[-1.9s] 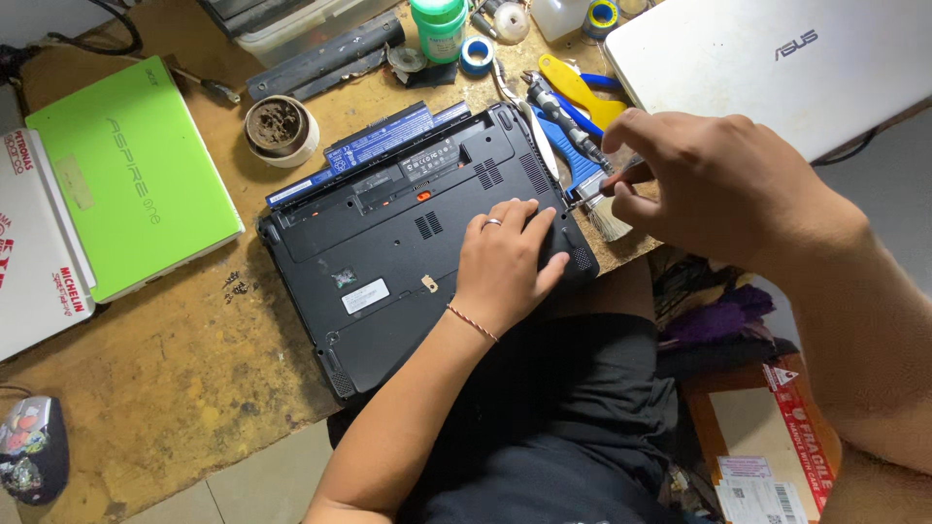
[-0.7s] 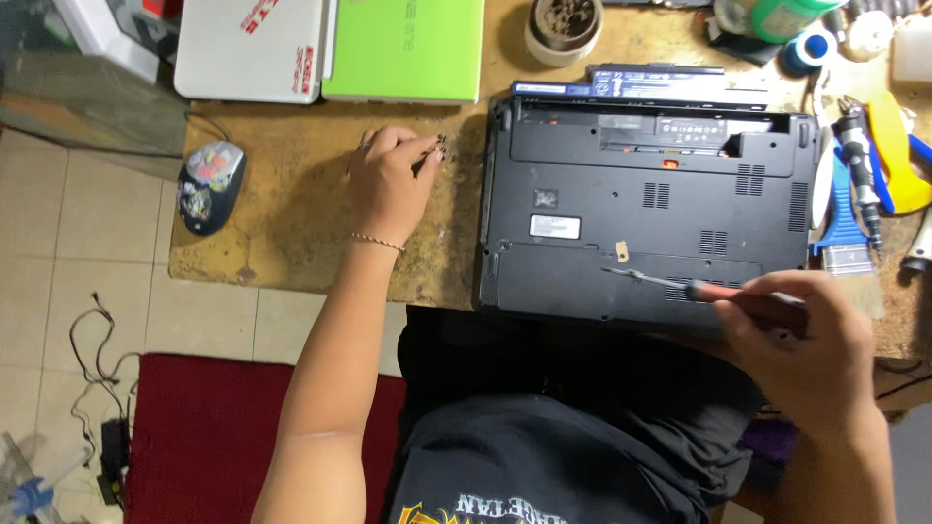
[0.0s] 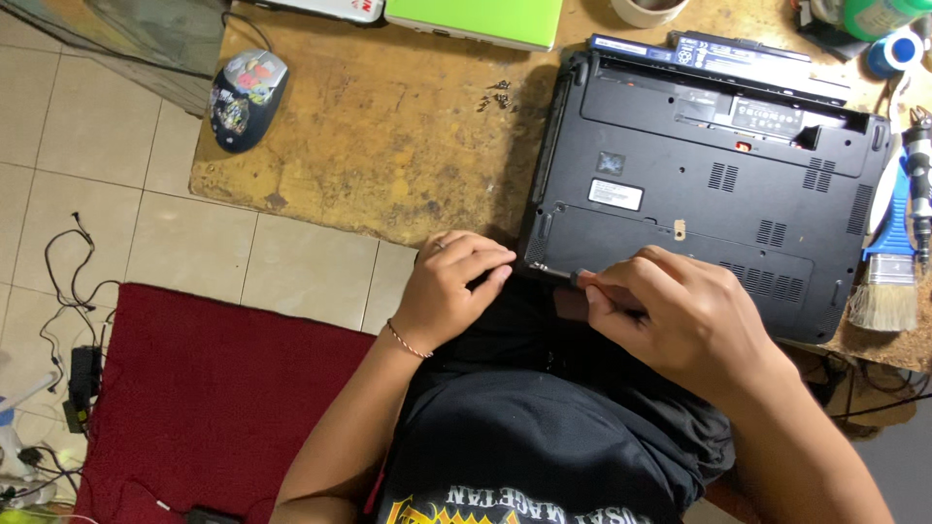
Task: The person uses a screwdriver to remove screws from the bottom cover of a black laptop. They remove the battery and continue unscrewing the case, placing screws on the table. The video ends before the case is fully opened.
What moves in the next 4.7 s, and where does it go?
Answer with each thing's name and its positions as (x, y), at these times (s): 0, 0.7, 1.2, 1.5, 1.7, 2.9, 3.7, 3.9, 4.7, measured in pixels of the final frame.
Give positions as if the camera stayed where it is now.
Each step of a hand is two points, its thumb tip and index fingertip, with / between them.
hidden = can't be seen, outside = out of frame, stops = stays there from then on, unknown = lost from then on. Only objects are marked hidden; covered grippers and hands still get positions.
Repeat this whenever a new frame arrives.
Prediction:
red-handled screwdriver: (594, 281) (545, 275) (529, 277) (545, 269) (520, 280) hidden (542, 280) (540, 278) (534, 271)
left hand: (505, 266)/(513, 259) (512, 277)/(521, 266) (500, 271)/(521, 251) (526, 289)/(549, 260) (532, 279)/(528, 225) (548, 276)/(549, 248) (513, 275)/(521, 237) (511, 281)/(516, 248) (516, 276)/(524, 259)
right hand: (593, 290)/(604, 282) (553, 290)/(565, 276) (529, 270)/(573, 277) (550, 297)/(536, 287) (511, 288)/(522, 245) (534, 280)/(529, 231) (527, 288)/(532, 216) (553, 288)/(522, 230) (550, 291)/(551, 250)

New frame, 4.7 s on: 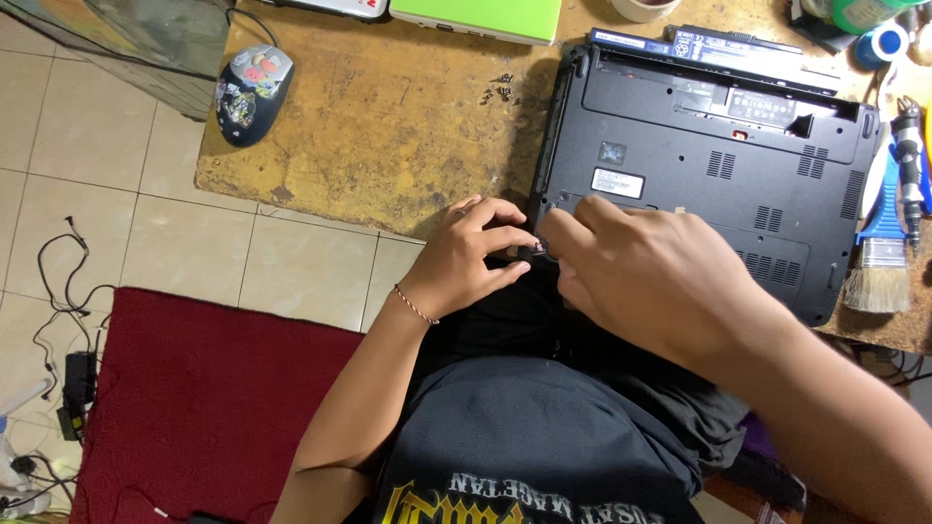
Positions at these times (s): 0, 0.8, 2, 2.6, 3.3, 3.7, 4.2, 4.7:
red-handled screwdriver: (545, 252) (686, 229) (752, 310) (704, 288) (688, 289) hidden hidden hidden
left hand: (523, 263)/(531, 244) (555, 214)/(560, 215) (515, 97)/(513, 80) (647, 271)/(656, 243) (630, 293)/(665, 251) (691, 302)/(694, 276) (716, 294)/(709, 269) (707, 320)/(733, 269)
right hand: (561, 271)/(561, 231) (695, 245)/(709, 226) (755, 321)/(777, 320) (717, 311)/(728, 315) (724, 316)/(705, 302) (679, 297)/(712, 256) (703, 280)/(731, 285) (713, 305)/(716, 277)

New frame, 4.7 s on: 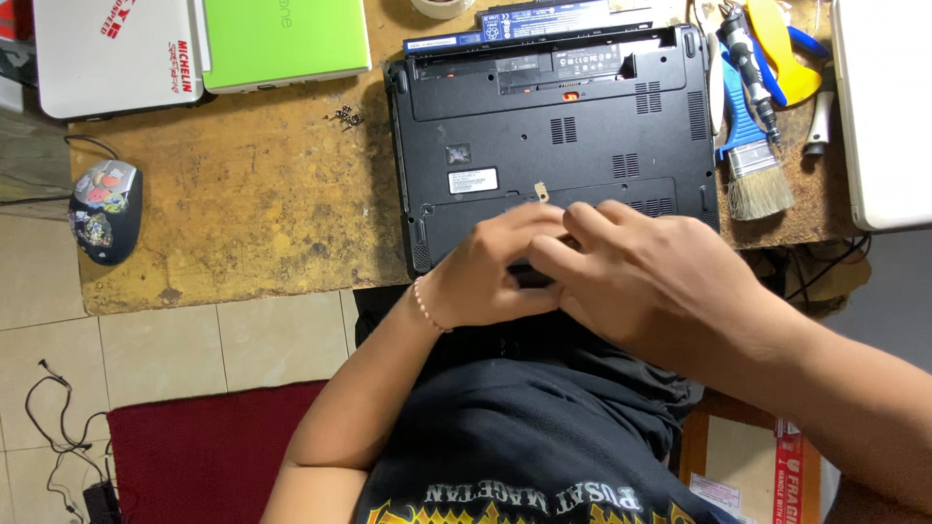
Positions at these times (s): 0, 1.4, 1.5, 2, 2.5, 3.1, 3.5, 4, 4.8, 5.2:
red-handled screwdriver: hidden (546, 261) (547, 261) (552, 261) (557, 260) (633, 237) (711, 218) (789, 256) (801, 254) (781, 249)
left hand: (570, 293)/(577, 237) (566, 268)/(572, 234) (562, 273)/(574, 250) (566, 257)/(542, 253) (530, 269)/(538, 249) (503, 231)/(502, 232) (333, 142)/(335, 153) (475, 162)/(481, 153) (670, 253)/(705, 228) (667, 254)/(705, 229)
right hand: (566, 279)/(558, 253) (547, 276)/(541, 213) (560, 285)/(563, 250) (551, 257)/(564, 219) (566, 263)/(572, 242) (644, 259)/(664, 224) (725, 226)/(758, 214) (799, 261)/(836, 254) (805, 255)/(830, 256) (770, 247)/(818, 255)

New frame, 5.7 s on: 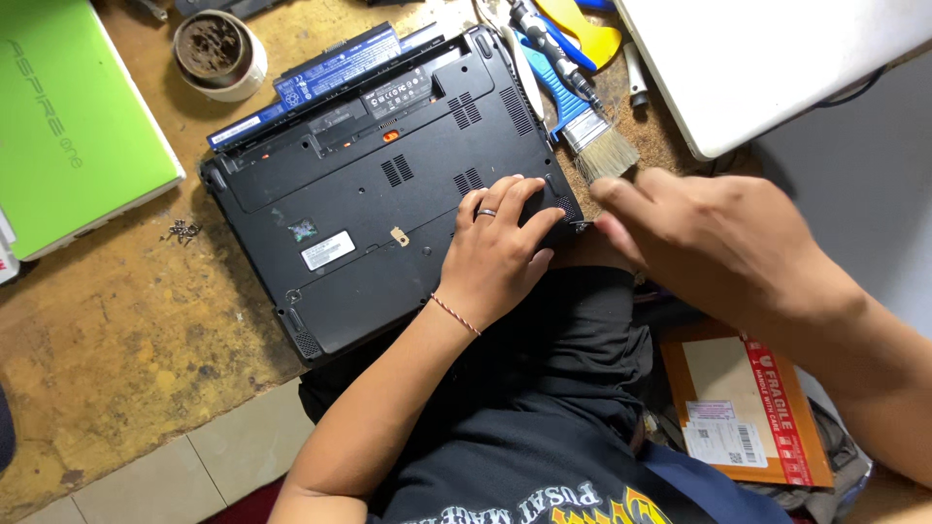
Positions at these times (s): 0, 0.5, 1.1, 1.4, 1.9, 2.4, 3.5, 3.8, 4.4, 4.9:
red-handled screwdriver: (594, 223) (603, 223) (605, 221) (606, 219) (609, 217) (607, 216) (705, 140) (641, 137) (532, 160) (544, 125)
left hand: (541, 253)/(556, 217) (542, 253)/(559, 210) (547, 248)/(563, 205) (549, 248)/(562, 205) (558, 241)/(561, 204) (556, 241)/(561, 205) (272, 249)/(277, 233) (221, 284)/(213, 274) (201, 253)/(185, 244) (323, 295)/(275, 247)
right hand: (602, 220)/(613, 199) (616, 218)/(617, 198) (620, 247)/(610, 192) (613, 215)/(625, 195) (608, 217)/(628, 199) (608, 218)/(617, 188) (674, 180)/(725, 159) (621, 148)/(624, 119) (522, 168)/(520, 157) (545, 143)/(545, 141)

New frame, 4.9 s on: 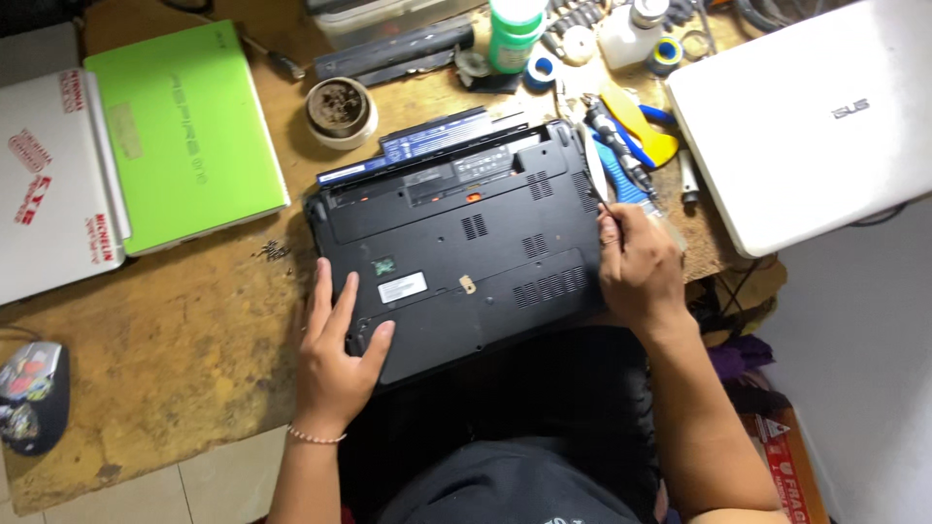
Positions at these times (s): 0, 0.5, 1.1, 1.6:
red-handled screwdriver: (606, 207) (608, 200) (633, 122) (617, 117)
blue-handled paintbrush: (631, 196) (631, 196) (646, 245) hidden
metal tweezers: (594, 167) (594, 167) (594, 167) (606, 119)
left hand: (387, 326)/(355, 276) (363, 333)/(340, 290) (353, 330)/(338, 292) (354, 330)/(340, 294)
right hand: (606, 221)/(603, 219) (610, 214)/(600, 218) (622, 142)/(620, 157) (609, 137)/(606, 152)

